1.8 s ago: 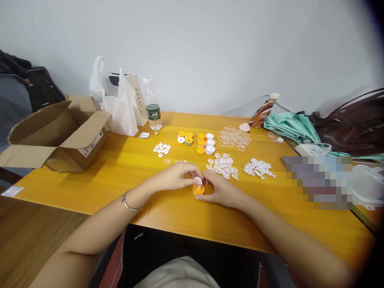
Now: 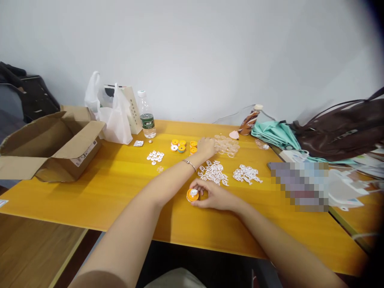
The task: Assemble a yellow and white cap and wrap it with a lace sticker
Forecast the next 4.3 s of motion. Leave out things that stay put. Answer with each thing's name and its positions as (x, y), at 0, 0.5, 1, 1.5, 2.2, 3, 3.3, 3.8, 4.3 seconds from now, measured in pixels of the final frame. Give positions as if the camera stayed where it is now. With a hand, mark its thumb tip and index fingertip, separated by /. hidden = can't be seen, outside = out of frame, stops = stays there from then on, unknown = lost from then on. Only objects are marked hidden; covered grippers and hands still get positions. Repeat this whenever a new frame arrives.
yellow and white round cap: (192, 196) (192, 190) (191, 183) (191, 184) (189, 188) (189, 189) (190, 187) stops
small white patterned piece: (194, 192) (192, 186) (191, 178) (190, 178) (189, 181) (188, 180) (188, 179) stops
clear plastic dome cover: hidden (202, 158) (189, 172) (188, 176) stops
left hand: (220, 149)/(214, 145) (203, 155)/(202, 151) (187, 174)/(189, 165) (190, 181)/(191, 173) (187, 180)/(193, 174) (186, 184)/(190, 166) (187, 185)/(188, 171) (186, 179)/(191, 159) (190, 180)/(191, 176)
right hand: (194, 202)/(191, 192) (191, 196)/(191, 188) (190, 189)/(191, 180) (189, 189)/(189, 182) (189, 192)/(187, 186) (188, 191)/(187, 186) (188, 190)/(187, 185) stops

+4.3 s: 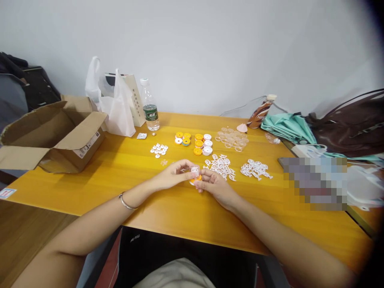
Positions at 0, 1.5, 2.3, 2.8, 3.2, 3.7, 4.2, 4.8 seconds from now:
yellow and white round cap: (196, 180) (195, 183) (196, 179) (198, 177) (201, 178) (199, 174) (199, 173) (198, 171)
left hand: (196, 174)/(197, 170) (194, 177)/(199, 170) (196, 175)/(204, 167) (199, 180)/(200, 180) (199, 180)/(201, 182) (199, 176)/(201, 179) (199, 176)/(202, 175) (199, 174)/(202, 170)
right hand: (193, 183)/(193, 177) (194, 186)/(192, 180) (200, 182)/(195, 186) (204, 177)/(196, 180) (208, 171)/(195, 182) (202, 176)/(195, 175) (203, 173)/(194, 175) (203, 172)/(195, 171)

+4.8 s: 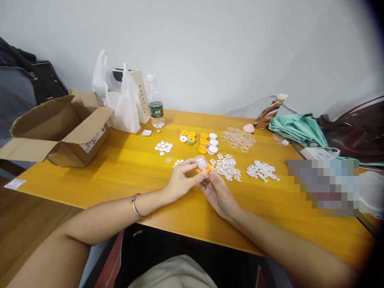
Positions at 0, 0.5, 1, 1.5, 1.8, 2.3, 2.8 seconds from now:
yellow and white round cap: (205, 170) (208, 173) (207, 173) (210, 178) (210, 176) stops
small white patterned piece: (202, 164) (202, 166) (201, 166) (203, 172) (202, 169) stops
clear plastic dome cover: (202, 162) (201, 166) (201, 165) (203, 171) (202, 169) stops
left hand: (206, 173)/(209, 169) (206, 173)/(206, 176) (207, 173)/(206, 179) (212, 182)/(210, 178) (210, 180)/(209, 176) stops
right hand: (210, 171)/(202, 170) (212, 168)/(198, 172) (215, 168)/(199, 176) (213, 170)/(206, 179) (211, 170)/(207, 179) (211, 177)/(204, 179) (215, 173)/(202, 182)

